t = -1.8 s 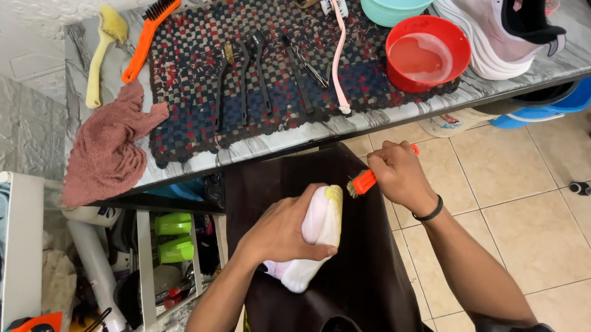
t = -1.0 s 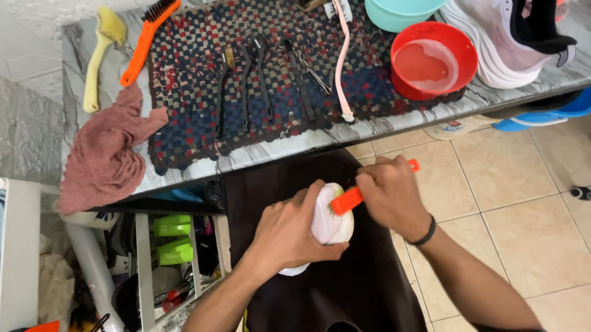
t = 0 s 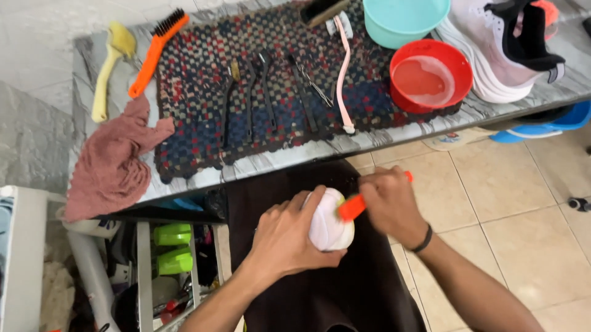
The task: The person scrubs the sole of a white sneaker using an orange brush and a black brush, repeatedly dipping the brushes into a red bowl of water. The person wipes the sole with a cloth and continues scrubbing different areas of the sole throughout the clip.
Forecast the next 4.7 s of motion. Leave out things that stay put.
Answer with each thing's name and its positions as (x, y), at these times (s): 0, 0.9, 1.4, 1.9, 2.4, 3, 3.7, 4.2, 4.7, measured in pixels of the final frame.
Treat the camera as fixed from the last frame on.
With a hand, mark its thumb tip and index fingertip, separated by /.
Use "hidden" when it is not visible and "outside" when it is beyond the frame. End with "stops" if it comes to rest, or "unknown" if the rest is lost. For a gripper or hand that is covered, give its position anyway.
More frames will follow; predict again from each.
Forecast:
white sneaker with yellow sole: (329, 221) (330, 222) (324, 243) (319, 245) (314, 244) (295, 230) (277, 207) (296, 216) (316, 227)
orange brush with brass bristles: (372, 196) (370, 204) (394, 173) (374, 188) (407, 176) (453, 1) (468, 78) (489, 77) (416, 132)
left hand: (341, 257)/(323, 189) (345, 256)/(333, 184) (343, 257)/(338, 190) (339, 252)/(340, 190) (327, 253)/(329, 195) (311, 260)/(295, 209) (294, 239)/(277, 192) (304, 247)/(301, 205) (311, 252)/(320, 217)
right hand: (365, 191)/(374, 202) (369, 186)/(380, 204) (392, 160)/(393, 180) (374, 185)/(369, 177) (404, 166)/(411, 186) (461, 10)/outside (473, 89)/(469, 73) (488, 91)/(494, 53) (409, 124)/(424, 139)

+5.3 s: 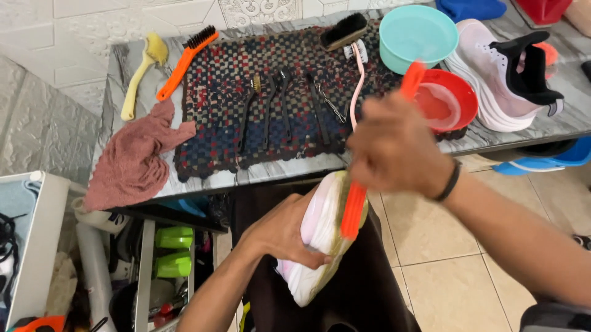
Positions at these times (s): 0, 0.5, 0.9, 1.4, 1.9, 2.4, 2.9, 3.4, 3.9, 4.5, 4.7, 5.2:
white sneaker with yellow sole: (320, 236) (320, 234) (313, 235) (317, 233) (317, 233) (314, 229) (316, 231) (325, 241) (318, 233) (305, 227) (299, 227) (310, 240)
orange brush with brass bristles: (379, 152) (391, 125) (373, 167) (384, 134) (391, 119) (374, 165) (370, 172) (399, 154) (364, 188) (384, 167) (374, 174) (402, 126)
left hand: (328, 261)/(342, 185) (327, 256)/(337, 182) (326, 256)/(332, 187) (328, 254)/(329, 193) (329, 256)/(334, 178) (327, 254)/(328, 184) (328, 254)/(327, 198) (320, 282)/(327, 201) (316, 263)/(319, 202) (309, 249)/(302, 200) (305, 247)/(297, 206) (305, 262)/(316, 222)
right hand: (364, 152)/(373, 158) (372, 124)/(387, 136) (348, 171)/(365, 174) (365, 134)/(377, 142) (372, 115)/(391, 130) (350, 166)/(366, 167) (347, 167)/(366, 172) (390, 138)/(398, 158) (363, 167)/(376, 191) (379, 147)/(380, 166) (367, 158)/(375, 179) (383, 112)/(401, 127)

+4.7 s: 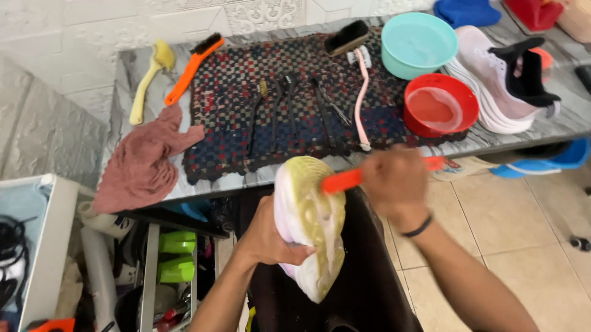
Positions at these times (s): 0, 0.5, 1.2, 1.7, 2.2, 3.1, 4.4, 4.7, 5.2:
white sneaker with yellow sole: (310, 226) (324, 238) (327, 237) (328, 236) (328, 235) (328, 232) (309, 225) (295, 236) (298, 228)
orange brush with brass bristles: (380, 173) (409, 125) (362, 147) (366, 136) (375, 121) (356, 149) (354, 172) (381, 150) (365, 148)
left hand: (316, 245)/(308, 205) (319, 259)/(328, 220) (322, 249)/(337, 212) (322, 249)/(339, 214) (325, 248)/(338, 199) (330, 240)/(336, 201) (309, 250)/(307, 205) (291, 262)/(295, 208) (300, 251)/(293, 212)
right hand: (374, 157)/(382, 178) (390, 112)/(408, 126) (341, 151)/(357, 155) (349, 132)/(357, 140) (359, 110)/(372, 124) (339, 146)/(349, 151) (348, 153)/(356, 170) (380, 134)/(391, 158) (365, 128)/(366, 158)

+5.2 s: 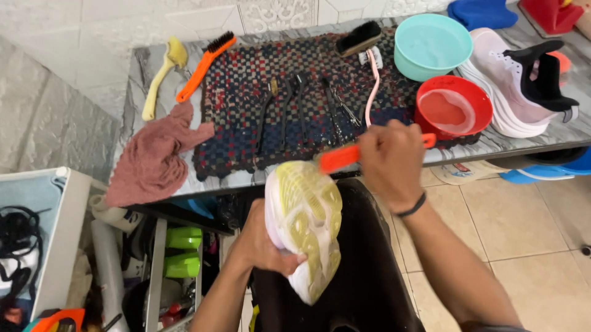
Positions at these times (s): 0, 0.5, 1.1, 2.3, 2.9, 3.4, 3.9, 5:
white sneaker with yellow sole: (305, 229) (308, 221) (300, 221) (227, 245) (254, 242) (267, 227) (268, 226) (249, 225)
orange brush with brass bristles: (374, 151) (347, 167) (352, 143) (349, 103) stops
dusty pink cloth: (155, 157) (155, 157) (155, 157) (157, 161) (241, 167) (275, 159) (287, 155) (192, 126)
left hand: (306, 252)/(299, 213) (314, 246)/(301, 205) (302, 245)/(297, 202) (232, 273)/(227, 228) (253, 238)/(251, 184) (275, 230)/(249, 153) (276, 228)/(251, 141) (249, 252)/(234, 182)
right hand: (374, 131)/(375, 162) (338, 148)/(345, 165) (348, 124)/(356, 148) (181, 151)/(164, 154) (233, 200)/(207, 185) (266, 210)/(242, 197) (266, 200)/(245, 181) (183, 104)/(177, 67)

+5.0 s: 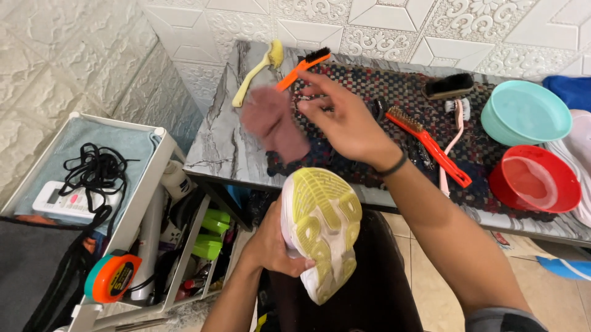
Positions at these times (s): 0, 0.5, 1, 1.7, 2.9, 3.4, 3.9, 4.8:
white sneaker with yellow sole: (320, 232) (355, 200) (396, 214) (399, 210) (296, 224) (294, 225) (307, 217) (317, 224)
orange brush with brass bristles: (428, 143) (428, 143) (428, 143) (428, 143) (428, 136) (328, 128) stops
dusty pink cloth: (273, 123) (260, 128) stops
left hand: (315, 258)/(315, 188) (371, 218)/(340, 156) (286, 233)/(286, 244) (235, 212)/(233, 206) (295, 239)/(286, 197) (297, 245)/(283, 202) (309, 234)/(299, 195) (318, 237)/(299, 187)
right hand: (300, 106)/(298, 71) (356, 254)/(397, 174) (399, 264)/(453, 192) (403, 261)/(452, 191) (428, 145)/(432, 143) (324, 126)/(330, 133) (410, 148)/(419, 155) (403, 148)/(410, 137)

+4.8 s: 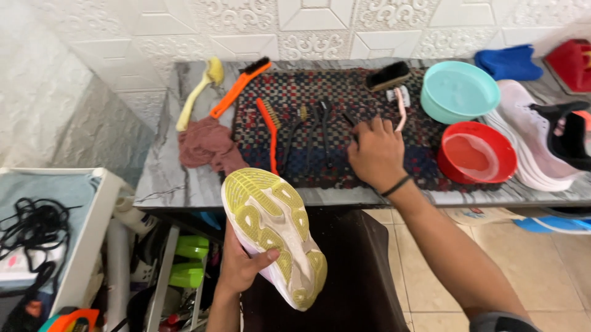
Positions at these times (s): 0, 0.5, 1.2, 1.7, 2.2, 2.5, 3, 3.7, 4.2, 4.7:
white sneaker with yellow sole: (275, 236) (269, 236) (287, 230) (309, 233) (323, 246) (325, 249) (324, 247) (326, 246) (314, 249) (309, 259)
small black brush: (310, 138) (315, 132) (523, 106) (510, 158) (420, 193) (409, 177) (398, 180) (385, 193) (384, 196) (410, 168)
left hand: (276, 250)/(254, 203) (274, 251)/(248, 204) (289, 245)/(271, 195) (303, 250)/(293, 180) (322, 268)/(312, 200) (330, 274)/(310, 205) (333, 274)/(304, 208) (335, 269)/(305, 207) (320, 268)/(296, 207) (307, 277)/(293, 210)
right hand: (354, 145)/(359, 133) (311, 132)/(320, 139) (516, 117)/(511, 111) (529, 160)/(517, 155) (429, 195)/(418, 192) (374, 161)/(404, 178) (364, 162)/(387, 183) (345, 177)/(366, 192) (350, 177)/(372, 197) (380, 148)/(399, 168)

